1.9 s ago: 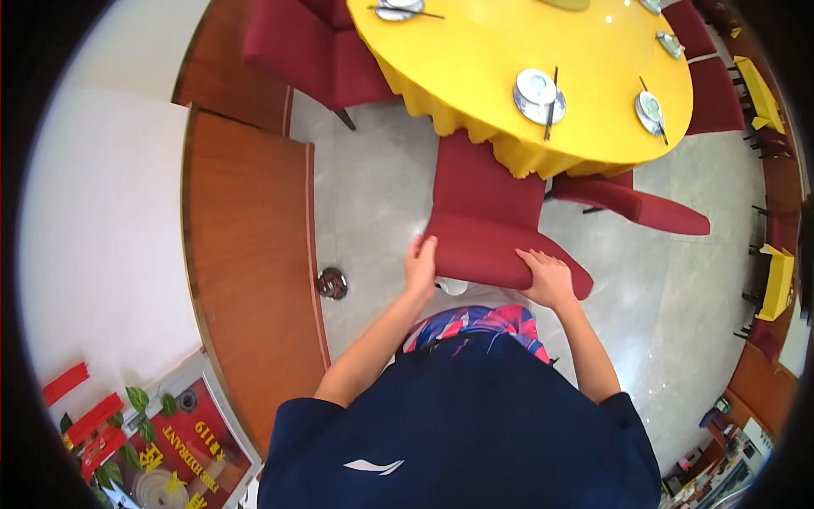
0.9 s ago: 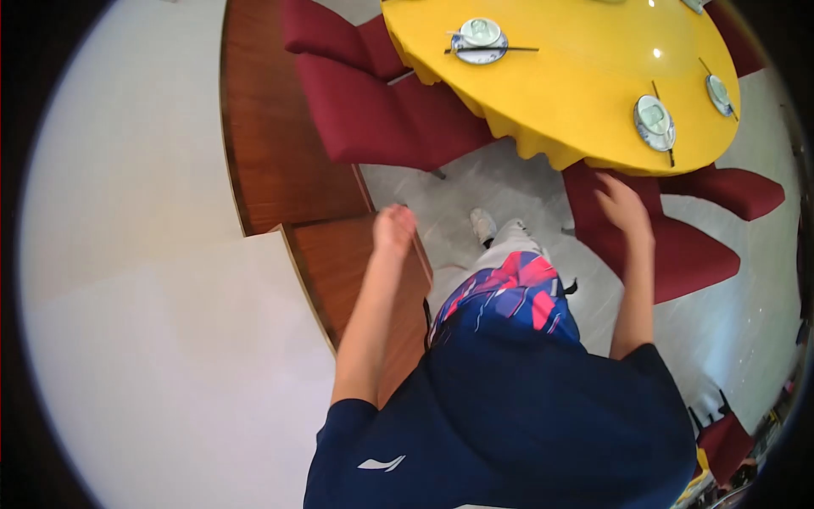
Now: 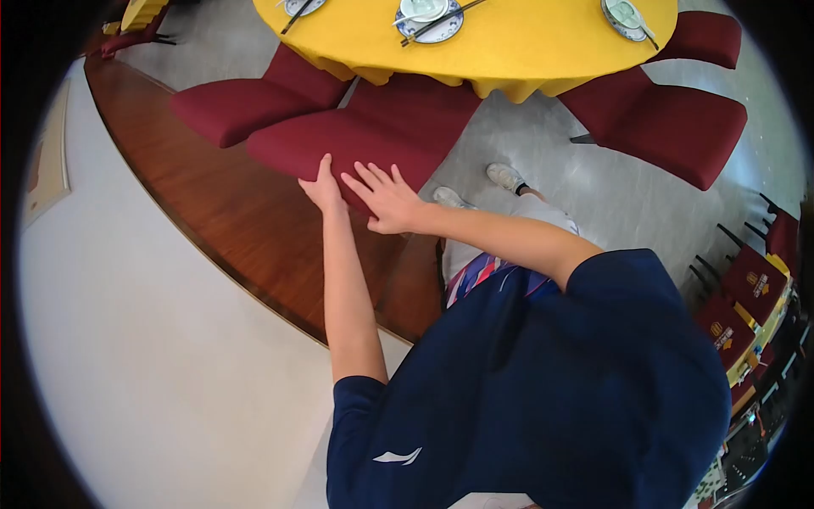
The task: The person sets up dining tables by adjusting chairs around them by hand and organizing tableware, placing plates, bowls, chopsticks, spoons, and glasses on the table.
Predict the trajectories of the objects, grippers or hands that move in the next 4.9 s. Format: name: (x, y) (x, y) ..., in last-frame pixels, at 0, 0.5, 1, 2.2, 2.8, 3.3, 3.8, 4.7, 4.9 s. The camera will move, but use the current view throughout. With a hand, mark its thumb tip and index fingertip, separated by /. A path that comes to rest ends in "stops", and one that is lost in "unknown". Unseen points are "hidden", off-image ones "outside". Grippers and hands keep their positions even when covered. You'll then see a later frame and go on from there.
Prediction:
dark red dining chair: (359, 140) (351, 115) (350, 108) stops
dark red dining chair: (252, 103) (252, 103) (252, 103) (252, 103) (252, 103) (233, 95) (230, 72) (230, 57) (230, 57)
left hand: (327, 155)/(309, 158) (335, 126)/(309, 139) (332, 114)/(303, 132) (284, 259)/(287, 257) (274, 239)/(286, 235) (174, 94)/(183, 94) (181, 68)/(187, 73) (191, 23)/(192, 29) (163, 29)/(166, 30)
right hand: (374, 218)/(351, 174) (386, 192)/(357, 151) (377, 172)/(354, 117) (253, 105)/(263, 98) (252, 93)/(256, 86) (197, 126)/(189, 97) (195, 105)/(202, 71) (202, 85)/(219, 76) (212, 4)/(215, 7)

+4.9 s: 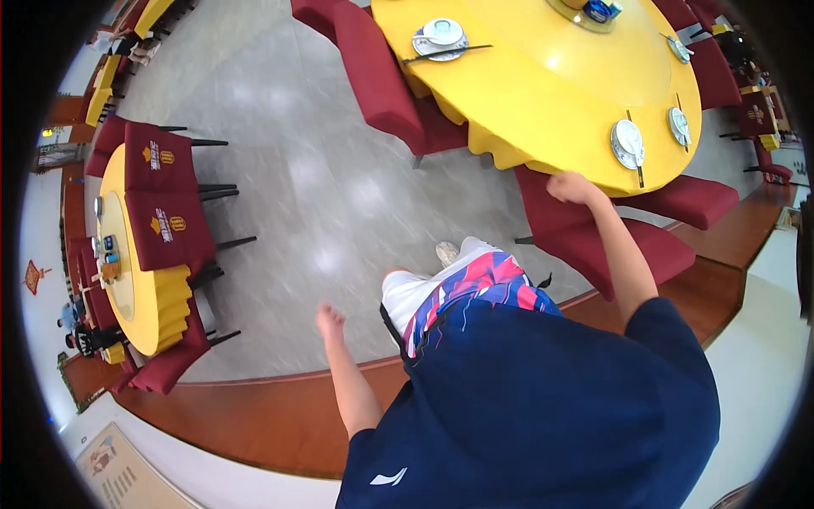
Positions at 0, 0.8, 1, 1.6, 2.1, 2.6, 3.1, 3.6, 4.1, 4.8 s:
black chopsticks with gold bands: (448, 52) (451, 52) (449, 49) (342, 23) outside outside outside outside outside outside
left hand: (321, 303)/(330, 302) (219, 231)/(223, 233) (210, 173)/(214, 175) (263, 22)/(270, 24) outside outside/(235, 3) outside outside outside outside
right hand: (551, 193)/(557, 195) (410, 60)/(413, 74) (414, 64)/(410, 71) (324, 28)/(325, 35) (222, 27)/(221, 35) outside outside outside outside outside

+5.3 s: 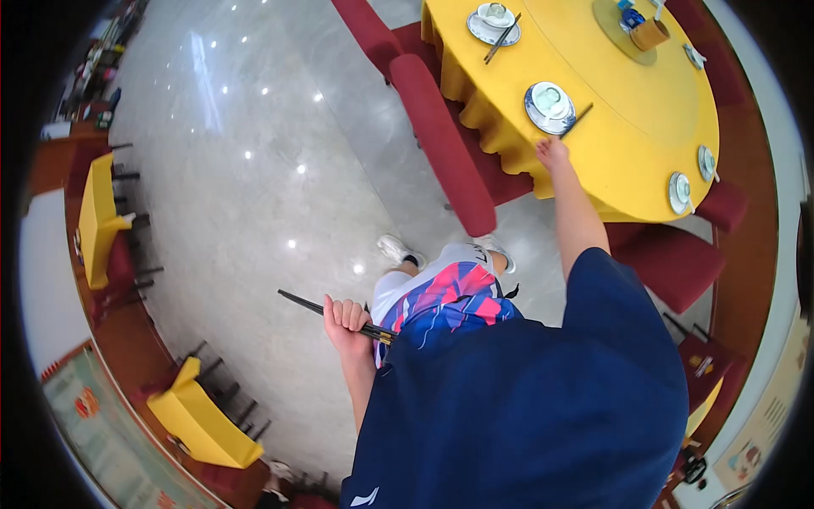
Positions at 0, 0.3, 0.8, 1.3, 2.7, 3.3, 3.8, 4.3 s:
black chopsticks with gold bands: (336, 317) (261, 243) (246, 107) (240, 57) outside outside hidden hidden
black chopsticks with gold bands: (572, 123) (592, 115) (255, 66) hidden hidden hidden hidden hidden
left hand: (325, 299)/(339, 325) (252, 227)/(271, 224) (245, 89)/(272, 91) (247, 44)/(235, 56) outside outside unknown
right hand: (551, 133)/(546, 137) (551, 156)/(537, 163) (268, 123)/(277, 136) outside outside outside outside unknown

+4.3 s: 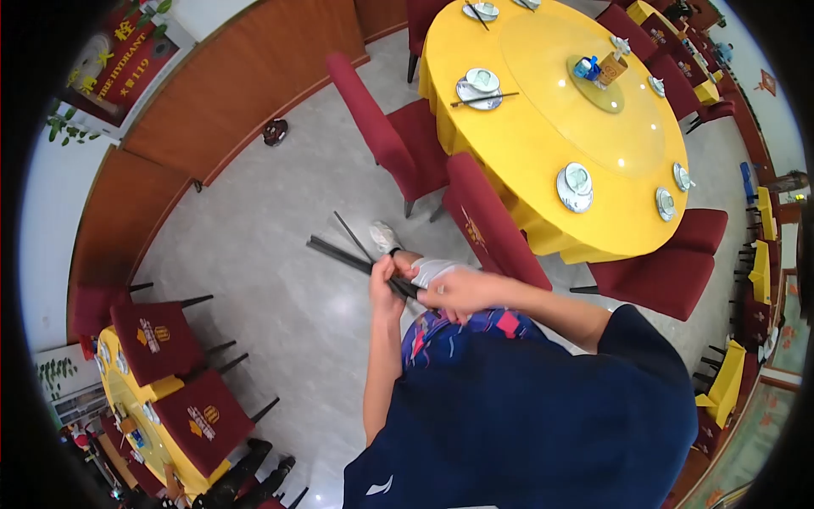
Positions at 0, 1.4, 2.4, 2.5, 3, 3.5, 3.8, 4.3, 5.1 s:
black chopsticks with gold bands: (366, 267) (270, 20) outside outside outside outside outside outside outside
black chopsticks with gold bands: (485, 98) (285, 42) hidden hidden hidden hidden hidden hidden hidden
black chopsticks with gold bands: (477, 14) (477, 14) (477, 14) (477, 14) (480, 25) outside outside outside hidden
left hand: (386, 253)/(390, 272) (273, 16)/(284, 23) outside outside outside outside outside outside outside
right hand: (425, 295)/(441, 311) (270, 34)/(270, 42) (455, 2)/(450, 4) (464, 2)/(460, 7) (480, 17)/(478, 16) outside outside outside outside

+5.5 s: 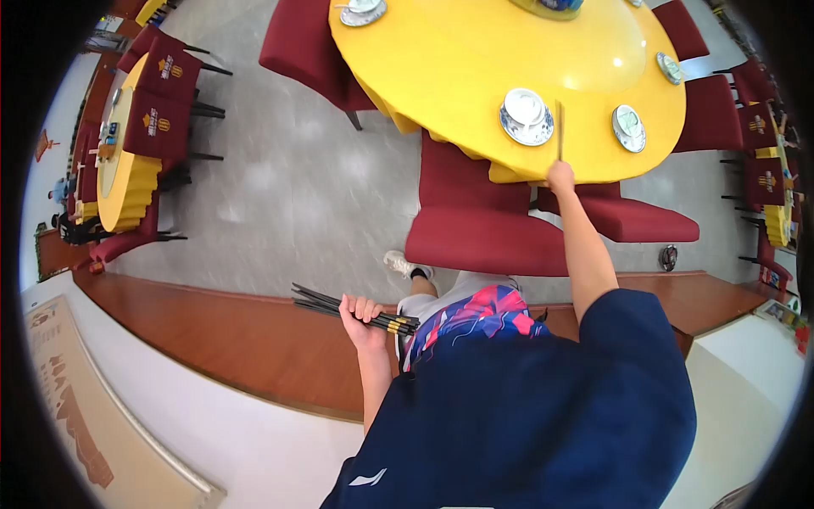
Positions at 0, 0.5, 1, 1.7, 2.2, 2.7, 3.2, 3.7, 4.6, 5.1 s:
black chopsticks with gold bands: (355, 312) (258, 305) (189, 243) (158, 83) (180, 24) outside outside outside outside outside
black chopsticks with gold bands: (560, 132) (283, 219) (209, 239) hidden hidden hidden hidden hidden hidden hidden
left hand: (343, 296)/(350, 312) (254, 292)/(269, 291) (199, 236)/(207, 243) (185, 89)/(182, 96) (189, 43)/(190, 46) outside outside outside outside outside
right hand: (551, 166)/(551, 169) (290, 271)/(296, 269) (225, 257)/(243, 255) (162, 71)/(169, 72) outside/(204, 4) outside outside outside outside outside

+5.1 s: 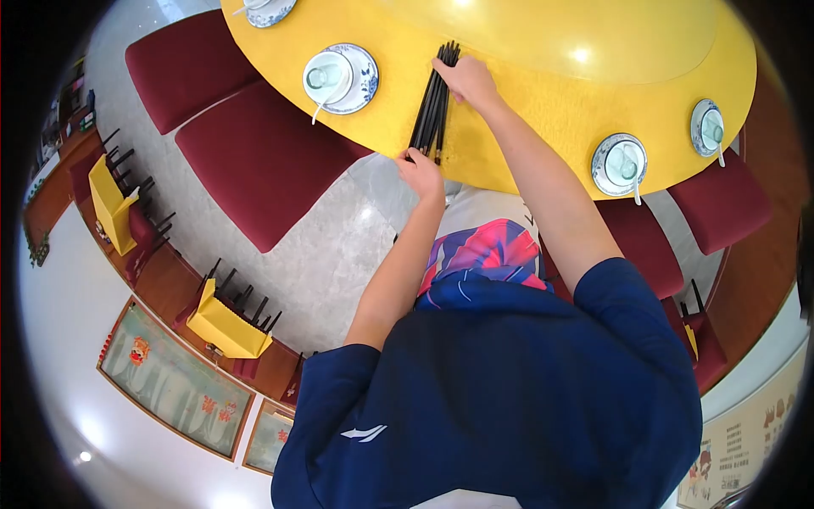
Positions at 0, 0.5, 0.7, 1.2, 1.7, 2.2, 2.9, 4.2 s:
black chopsticks with gold bands: (434, 103) (443, 105) (441, 110) (428, 119) (384, 154) (384, 154) (384, 154) (434, 100)
left hand: (412, 148)/(410, 151) (423, 149)/(408, 147) (430, 121)/(405, 108) (418, 119)/(408, 101) (344, 187)/(348, 182) (329, 194)/(335, 188) (332, 194)/(337, 188) (437, 135)/(421, 115)
right hand: (435, 64)/(457, 91) (457, 73)/(467, 94) (454, 95)/(473, 112) (469, 130)/(483, 123) (261, 438)/(247, 421) (242, 411)/(232, 394) (236, 411)/(229, 396) (446, 126)/(452, 115)

